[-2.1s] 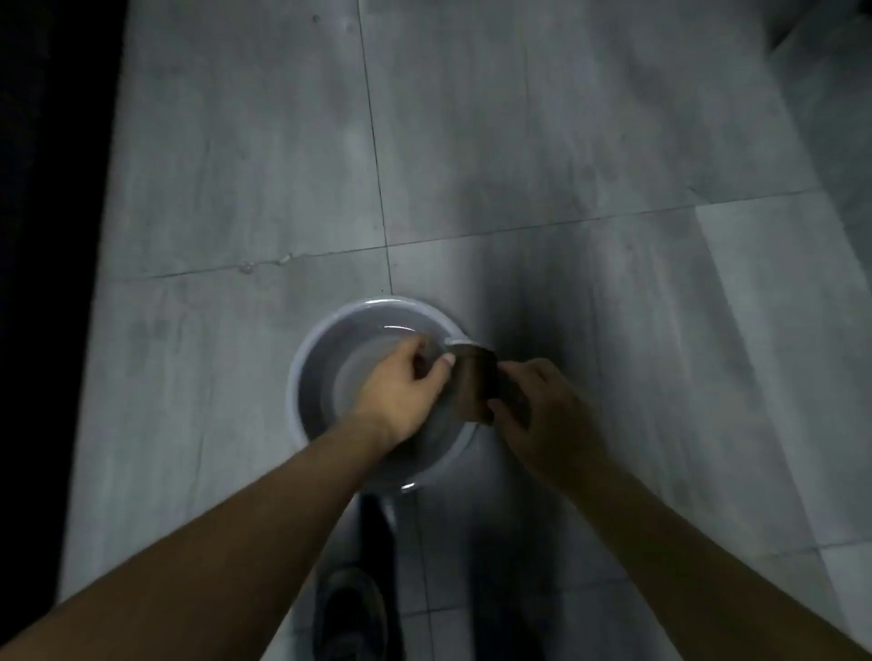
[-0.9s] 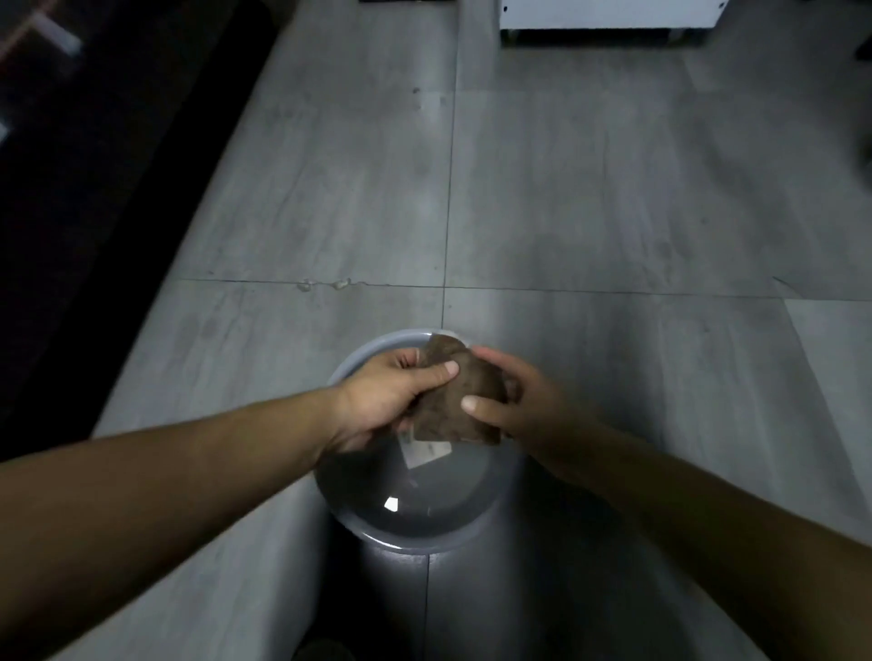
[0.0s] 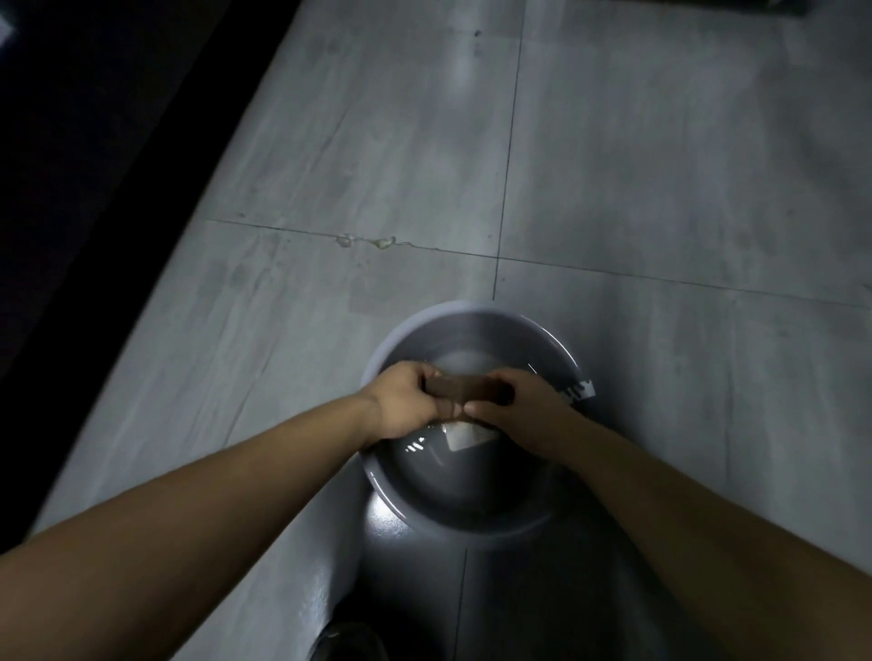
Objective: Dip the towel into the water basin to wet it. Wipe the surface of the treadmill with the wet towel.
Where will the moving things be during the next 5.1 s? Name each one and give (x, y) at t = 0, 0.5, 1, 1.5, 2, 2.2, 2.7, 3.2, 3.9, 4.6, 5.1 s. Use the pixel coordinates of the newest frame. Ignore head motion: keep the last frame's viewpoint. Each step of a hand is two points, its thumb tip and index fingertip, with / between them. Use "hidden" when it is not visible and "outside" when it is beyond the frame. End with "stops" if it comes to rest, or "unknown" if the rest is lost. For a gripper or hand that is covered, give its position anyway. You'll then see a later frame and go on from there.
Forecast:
small brown towel: (466, 394) (466, 394) (473, 389) (466, 390) (468, 402) (467, 389) (470, 399) (477, 401) (465, 394) (9, 610) hidden
left hand: (461, 411)/(451, 401) (464, 391)/(455, 397) (464, 386)/(467, 376) (465, 354)/(467, 387) (458, 361)/(465, 394) (461, 348)/(457, 369) (456, 352)/(474, 388) (468, 351)/(482, 381) (454, 364)/(455, 384) outside unknown
right hand: (467, 406)/(476, 393) (468, 396)/(487, 389) (477, 378)/(486, 371) (481, 362)/(459, 375) (470, 373)/(464, 389) (468, 367)/(460, 370) (483, 362)/(473, 387) (480, 360)/(474, 381) (462, 372)/(475, 373) outside/(89, 511) unknown

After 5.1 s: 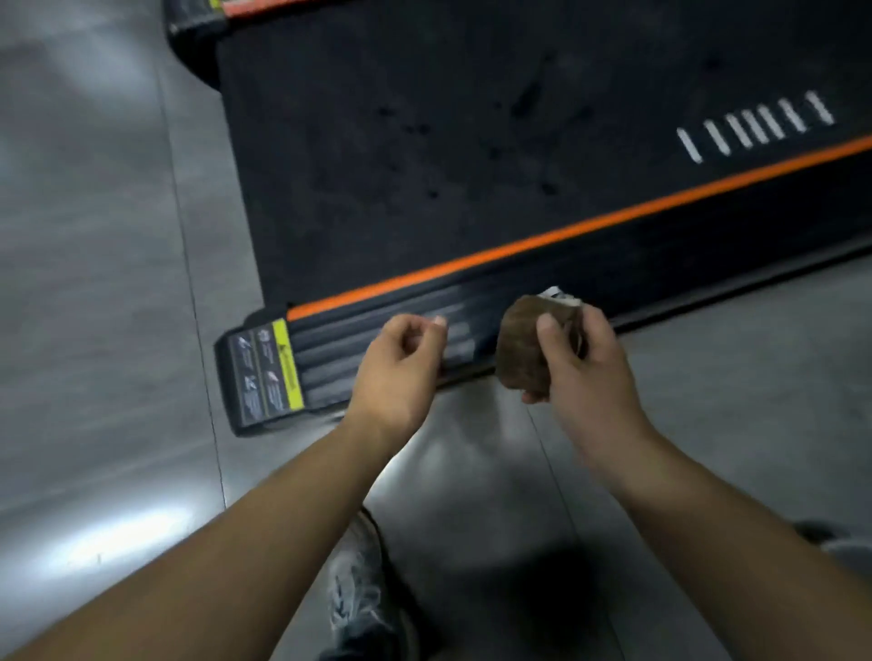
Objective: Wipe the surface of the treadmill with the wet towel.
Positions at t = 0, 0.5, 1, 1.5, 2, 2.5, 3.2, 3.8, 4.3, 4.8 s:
small brown towel: (535, 343) (340, 146) (264, 62) (234, 51) (250, 22) (229, 49) (239, 50) (236, 65) (244, 56) (239, 96)
left hand: (440, 319)/(441, 347) (278, 145)/(285, 158) (252, 120)/(237, 111) (254, 105)/(224, 86) (257, 115)/(227, 93) (258, 117)/(226, 92) (258, 117)/(226, 93) (261, 118)/(226, 96) (260, 122)/(225, 103) (263, 135)/(226, 116)
right hand: (548, 315)/(543, 306) (325, 124)/(342, 114) (260, 62)/(256, 41) (237, 65)/(226, 44) (250, 33)/(248, 15) (217, 58)/(239, 63) (234, 57)/(238, 34) (232, 88)/(221, 59) (238, 65)/(230, 38) (228, 102)/(226, 86)

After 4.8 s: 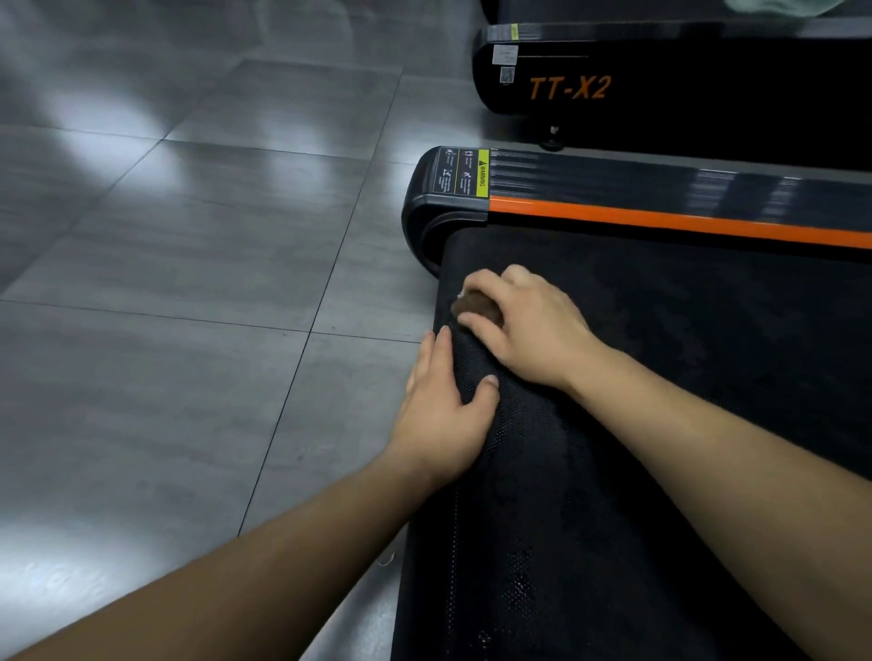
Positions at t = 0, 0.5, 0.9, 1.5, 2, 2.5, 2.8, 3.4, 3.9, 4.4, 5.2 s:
small brown towel: (478, 309) (513, 309) (490, 364) (523, 350) (527, 362) (504, 543) (531, 549) outside (660, 574) (597, 494) (598, 334)
left hand: (491, 374)/(442, 321) (498, 416)/(437, 348) (491, 451)/(434, 374) (490, 470)/(431, 390) (472, 533)/(423, 447) (451, 525)/(422, 459) (451, 542)/(425, 468) (472, 535)/(428, 464) (516, 494)/(496, 435) (518, 442)/(499, 395) (521, 358)/(512, 312)
right hand: (461, 313)/(465, 288) (500, 323)/(509, 301) (481, 375)/(474, 342) (512, 368)/(517, 335) (507, 374)/(517, 347) (485, 577)/(486, 521) (515, 575)/(520, 529) outside (622, 584)/(656, 574) (565, 509)/(592, 480) (571, 347)/(594, 329)

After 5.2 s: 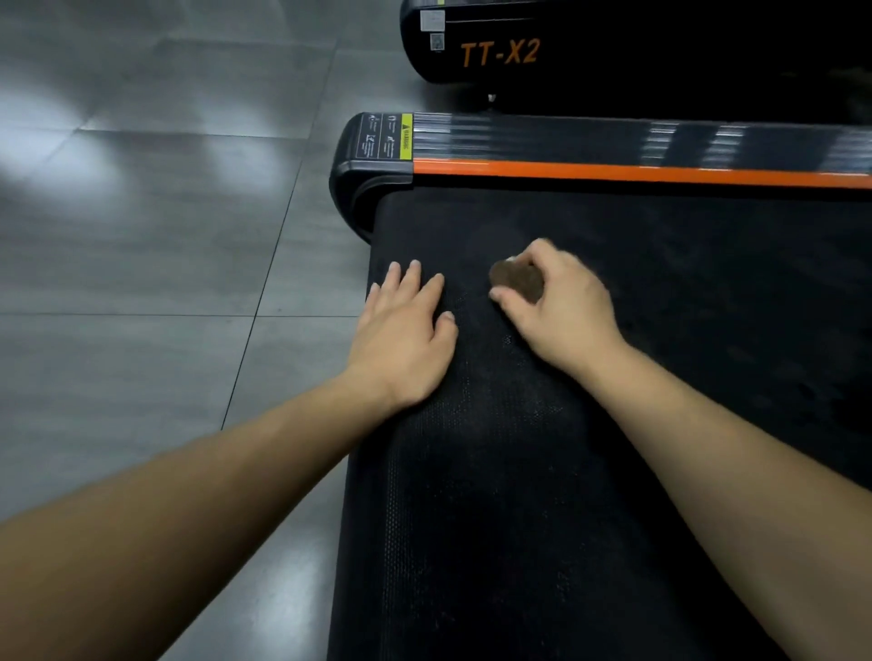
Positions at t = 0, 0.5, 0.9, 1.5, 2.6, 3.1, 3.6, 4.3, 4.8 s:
small brown towel: (516, 279) (501, 243) (479, 219) (541, 192) (600, 243) (566, 344) (631, 334) (597, 478) (646, 505)
left hand: (446, 309)/(437, 267) (477, 301)/(449, 252) (493, 294)/(461, 244) (494, 297)/(462, 247) (514, 346)/(484, 286) (541, 396)/(510, 330) (539, 397)/(510, 328) (535, 399)/(510, 332) (541, 416)/(513, 347)
right hand: (493, 294)/(514, 275) (486, 260)/(487, 233) (462, 237)/(470, 210) (530, 200)/(538, 182) (584, 250)/(594, 227) (553, 360)/(548, 330) (622, 340)/(623, 313) (591, 511)/(585, 462) (644, 527)/(631, 473)

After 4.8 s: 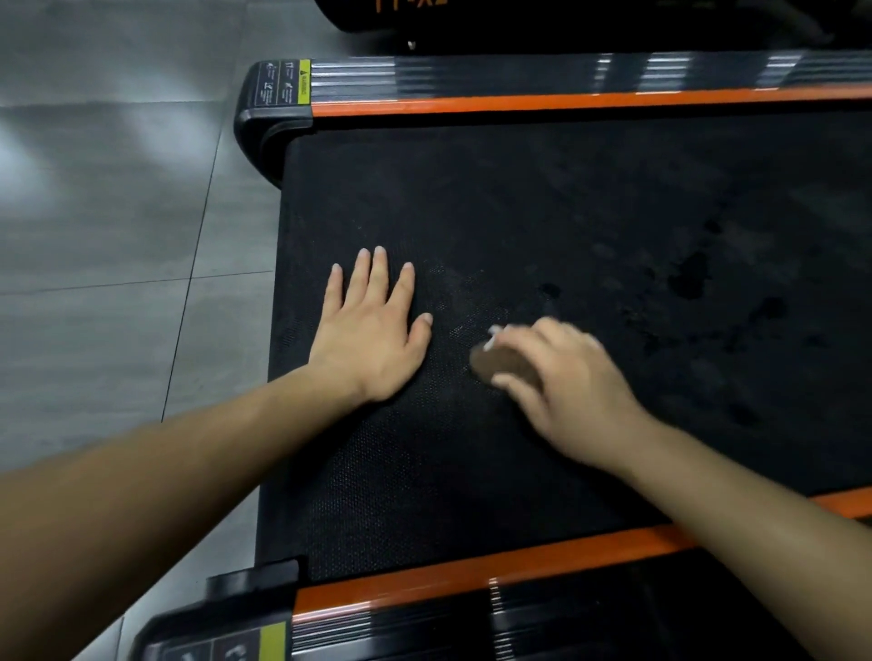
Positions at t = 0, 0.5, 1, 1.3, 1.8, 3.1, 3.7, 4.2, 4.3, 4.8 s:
small brown towel: (504, 363) (569, 384) (572, 421) (578, 400) (595, 274) (575, 164) (522, 188) (514, 212) (513, 211) (495, 177)
left hand: (424, 309)/(404, 258) (436, 329)/(414, 276) (468, 333)/(456, 284) (469, 332)/(456, 283) (475, 326)/(460, 280) (496, 247)/(473, 209) (500, 242)/(477, 204) (475, 237)/(478, 205) (470, 233)/(476, 201) (486, 229)/(468, 195)
right hand: (500, 376)/(496, 343) (551, 407)/(563, 382) (558, 450)/(564, 415) (564, 424)/(567, 388) (584, 275)/(590, 256) (561, 168)/(571, 154) (514, 188)/(514, 167) (502, 236)/(505, 200) (502, 233)/(512, 206) (491, 182)/(501, 174)

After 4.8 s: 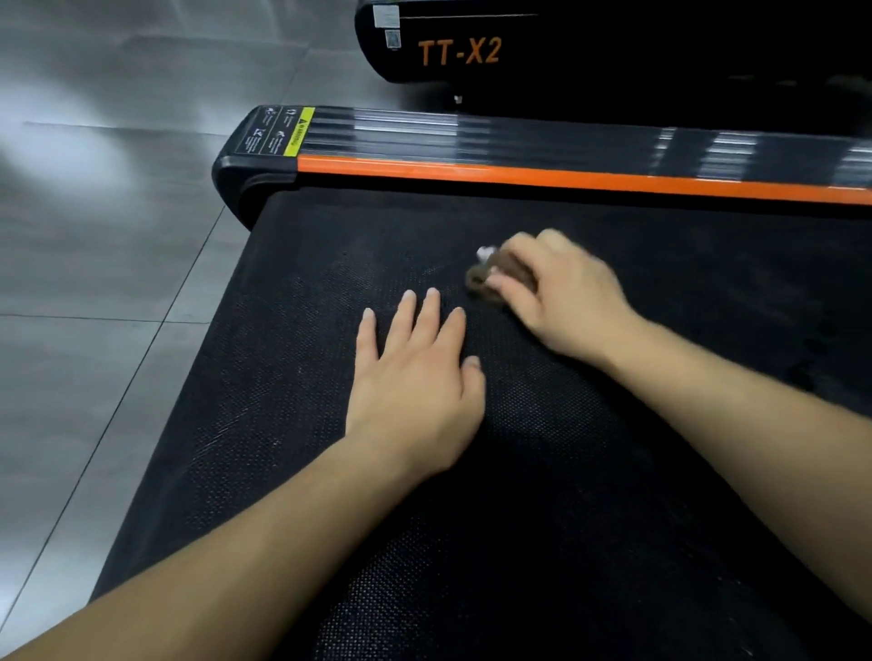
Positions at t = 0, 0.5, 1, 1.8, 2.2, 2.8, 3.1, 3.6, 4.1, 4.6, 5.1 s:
small brown towel: (497, 274) (554, 194) (534, 237) (561, 285) (566, 343) (670, 365) (668, 480) (747, 548) outside outside (827, 535)
left hand: (470, 347)/(457, 294) (495, 360)/(465, 293) (496, 362)/(466, 296) (497, 364)/(466, 299) (494, 365)/(463, 303) (511, 404)/(484, 336) (533, 471)/(506, 384) (536, 478)/(506, 392) (610, 563)/(572, 458) (675, 529)/(618, 434) (679, 533)/(636, 437)
right hand: (490, 281)/(507, 270) (552, 189)/(565, 175) (525, 240)/(530, 228) (557, 286)/(563, 273) (566, 345)/(570, 327) (665, 365)/(668, 349) (682, 496)/(661, 457) (754, 554)/(735, 516) outside outside (840, 544)/(810, 502)

